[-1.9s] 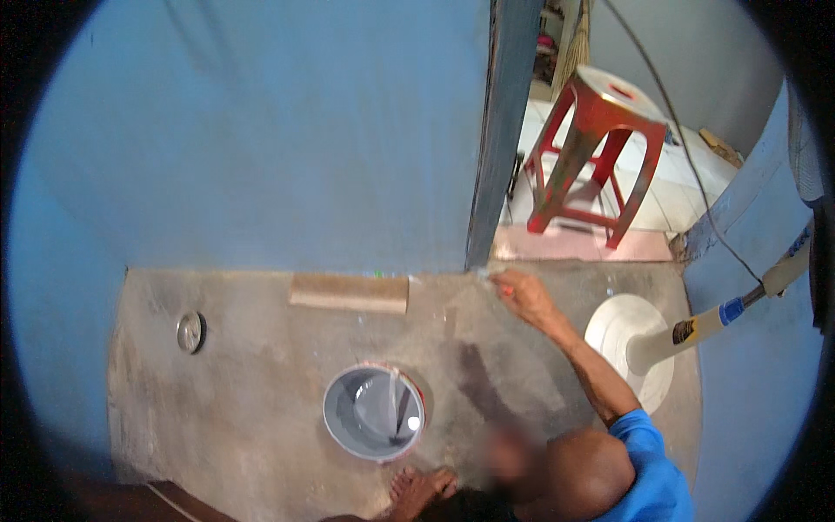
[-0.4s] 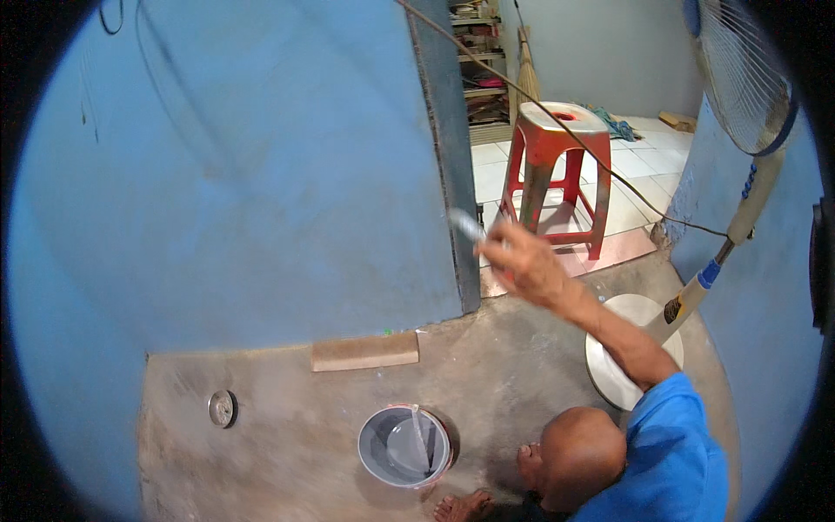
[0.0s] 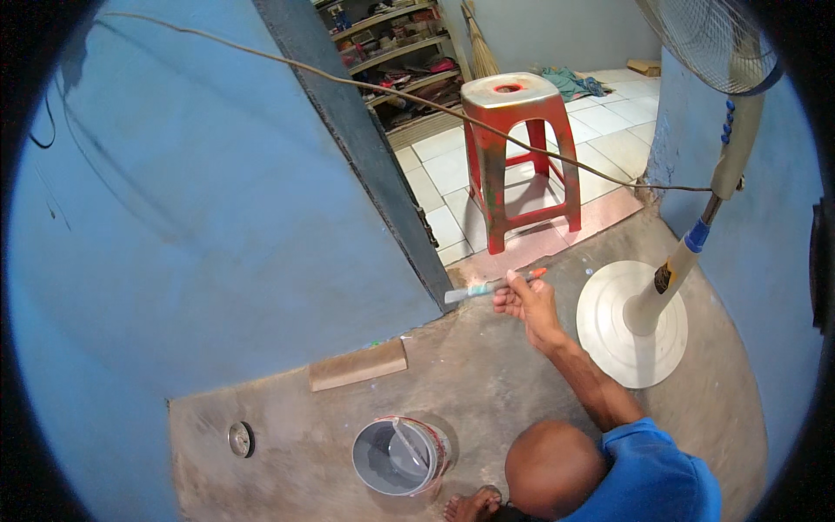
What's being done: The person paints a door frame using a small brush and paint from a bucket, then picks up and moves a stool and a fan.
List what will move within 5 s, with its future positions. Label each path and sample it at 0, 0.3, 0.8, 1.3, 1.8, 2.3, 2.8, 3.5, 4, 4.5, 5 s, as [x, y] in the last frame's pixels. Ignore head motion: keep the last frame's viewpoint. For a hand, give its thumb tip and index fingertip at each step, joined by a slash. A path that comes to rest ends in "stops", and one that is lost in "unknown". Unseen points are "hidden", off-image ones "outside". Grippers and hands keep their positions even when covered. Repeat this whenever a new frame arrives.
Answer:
small paintbrush with orange-tipped handle: [496, 284] [499, 229] [444, 145] [429, 185] [408, 111] [430, 171] [436, 191] [443, 199] [409, 123] [453, 209] [485, 252]
right hand: [512, 273]/[503, 284] [518, 223]/[505, 229] [451, 154]/[445, 144] [429, 186]/[428, 179] [407, 126]/[404, 108] [436, 183]/[430, 173] [441, 201]/[435, 192] [443, 202]/[438, 195] [405, 129]/[406, 122] [458, 207]/[456, 199] [487, 251]/[483, 247]

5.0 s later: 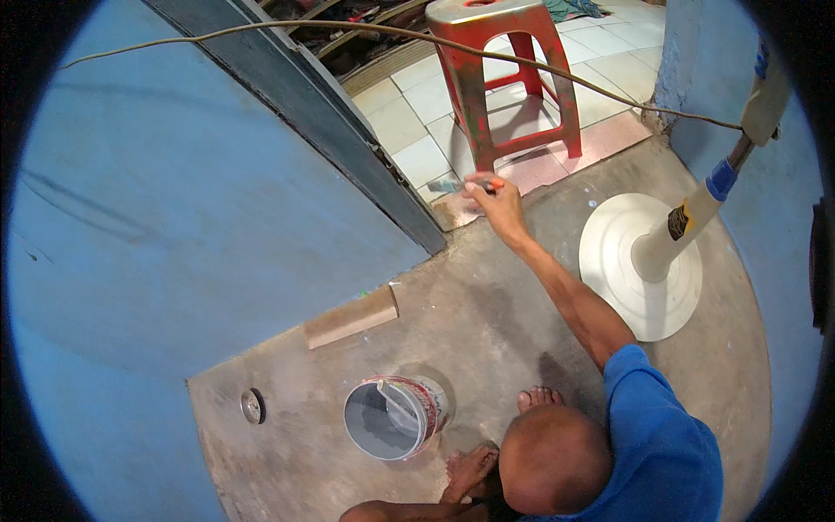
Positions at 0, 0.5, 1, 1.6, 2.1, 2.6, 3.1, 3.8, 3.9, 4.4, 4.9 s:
small paintbrush with orange-tipped handle: [466, 187] [489, 254] [421, 346] [395, 395] [395, 384] [408, 366] [470, 313] [465, 223] [464, 223] [451, 215] [470, 236]
plastic paint bucket: [393, 418] [393, 418] [398, 409] [413, 384] [413, 382] [403, 381] [391, 395] stops
left hand: [494, 458]/[496, 453] [470, 455]/[475, 450] [370, 445]/[375, 440] [397, 418]/[379, 412] [397, 416]/[379, 410] [382, 416]/[370, 414] [366, 431]/[368, 429] [446, 460]/[462, 462] [435, 466]/[460, 471] [403, 471]/[464, 493] [426, 491]/[474, 505]
right hand: [468, 185]/[464, 181] [503, 243]/[499, 243] [435, 336]/[430, 329] [412, 407]/[400, 397] [401, 391]/[398, 384] [428, 356]/[423, 355] [502, 296]/[484, 304] [476, 228]/[470, 222] [471, 227]/[466, 221] [467, 222]/[461, 217] [478, 237]/[475, 232]

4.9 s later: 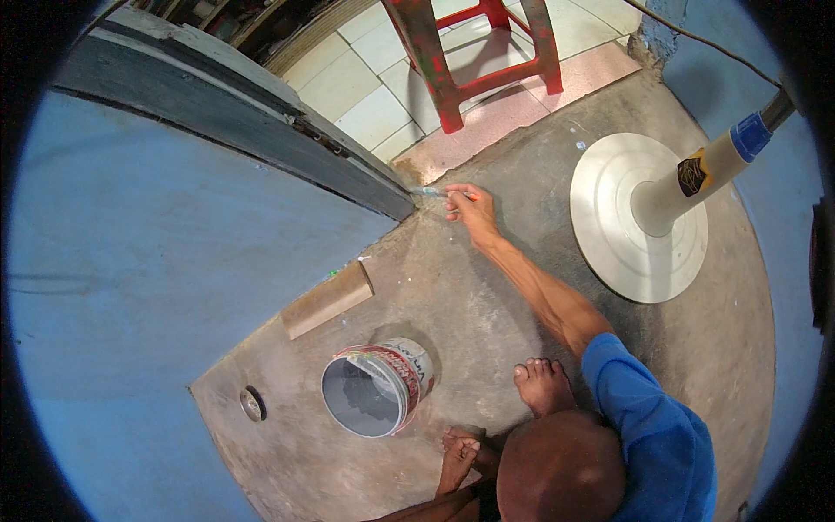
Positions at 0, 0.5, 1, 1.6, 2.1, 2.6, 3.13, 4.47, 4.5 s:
small paintbrush with orange-tipped handle: [442, 194] [431, 190] [440, 187] [391, 139] [384, 137] [396, 139] [419, 171] [450, 211] [449, 209]
left hand: [416, 510]/[470, 512] [391, 510]/[463, 506] [455, 477]/[461, 448] [485, 456]/[467, 434] [484, 454]/[468, 435] [484, 453]/[470, 435] [483, 452]/[471, 436] stops
right hand: [452, 194]/[448, 189] [437, 191]/[433, 188] [434, 193]/[430, 189] [409, 139]/[397, 135] [399, 130]/[387, 130] [408, 134]/[398, 133] [431, 169]/[422, 164] [455, 206]/[449, 204] [453, 205]/[447, 203]

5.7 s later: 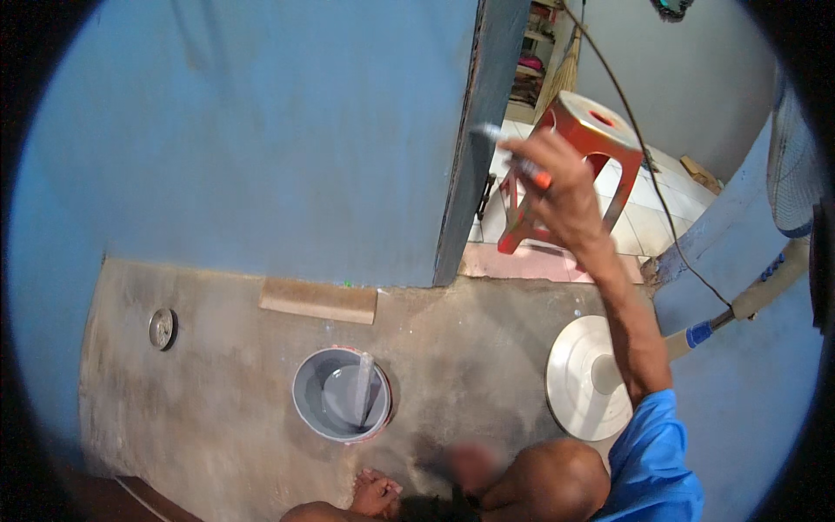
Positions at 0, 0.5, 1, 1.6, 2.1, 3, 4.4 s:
small paintbrush with orange-tipped handle: [514, 153] [513, 217] [509, 183] [557, 42] [520, 138] [570, 37] [505, 375]
left hand: [397, 489]/[392, 487] [395, 479]/[396, 479] [395, 478]/[396, 476] [377, 432]/[379, 432] [360, 426]/[363, 426] [327, 432]/[332, 431] [329, 424]/[334, 420]
right hand: [522, 173]/[512, 148] [524, 228]/[513, 201] [524, 213]/[508, 184] [553, 81]/[554, 34] [520, 161]/[513, 132] [566, 78]/[566, 38] [503, 384]/[494, 367]

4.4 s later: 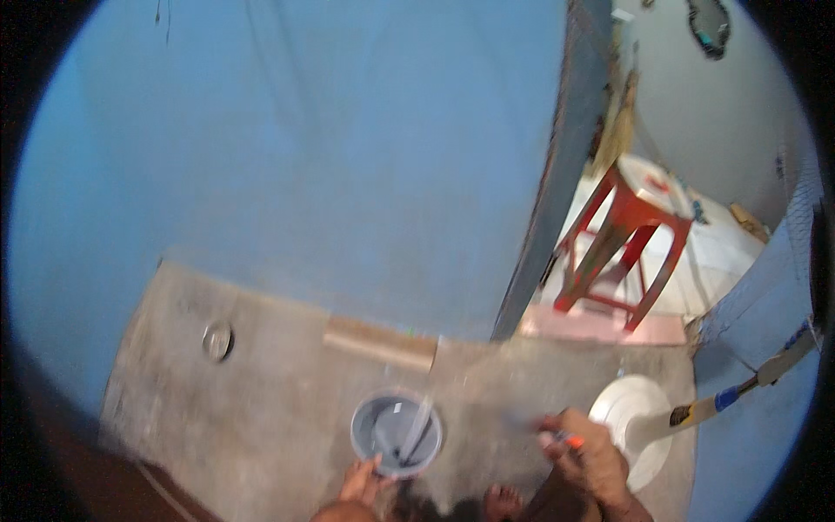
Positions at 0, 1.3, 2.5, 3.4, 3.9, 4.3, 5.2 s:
plastic paint bucket: [397, 435] [364, 421] [508, 376] hidden hidden hidden outside
left hand: [377, 456]/[381, 453] [376, 448]/[401, 452] unknown
right hand: [545, 439]/[540, 425] [578, 518]/[557, 500] unknown

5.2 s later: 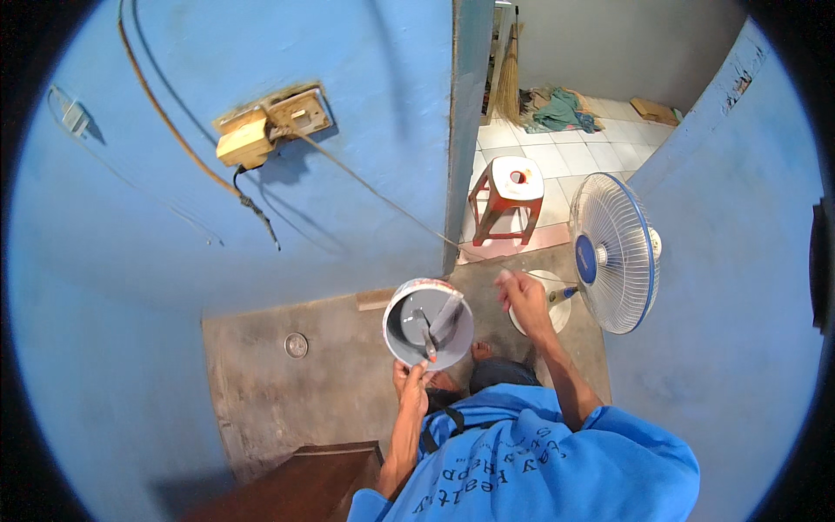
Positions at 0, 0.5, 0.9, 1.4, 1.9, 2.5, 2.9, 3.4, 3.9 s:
small paintbrush with orange-tipped handle: [427, 335] [430, 351] [422, 362] [416, 354] [410, 346] [406, 370] [416, 388] [418, 441] [395, 465]
plastic paint bucket: [428, 325] [424, 343] [412, 348] [413, 334] [406, 337] [397, 362] [407, 383] [403, 429] [380, 458]
red plastic stool: [508, 200] [508, 200] [511, 199] [506, 205] [521, 152] [635, 44] [726, 84] [732, 238] [585, 383]
left hand: [423, 364]/[411, 356] [425, 377]/[411, 367] [409, 389]/[416, 385] [427, 377]/[423, 373] [414, 371]/[410, 366] [394, 397]/[386, 384] [405, 418]/[395, 406] [410, 461]/[399, 451] [393, 488]/[381, 480]
right hand: [502, 278]/[496, 281] [517, 214]/[513, 218] [530, 205]/[525, 216] [531, 201]/[522, 201] [554, 151]/[544, 142] [704, 82]/[687, 57] unknown

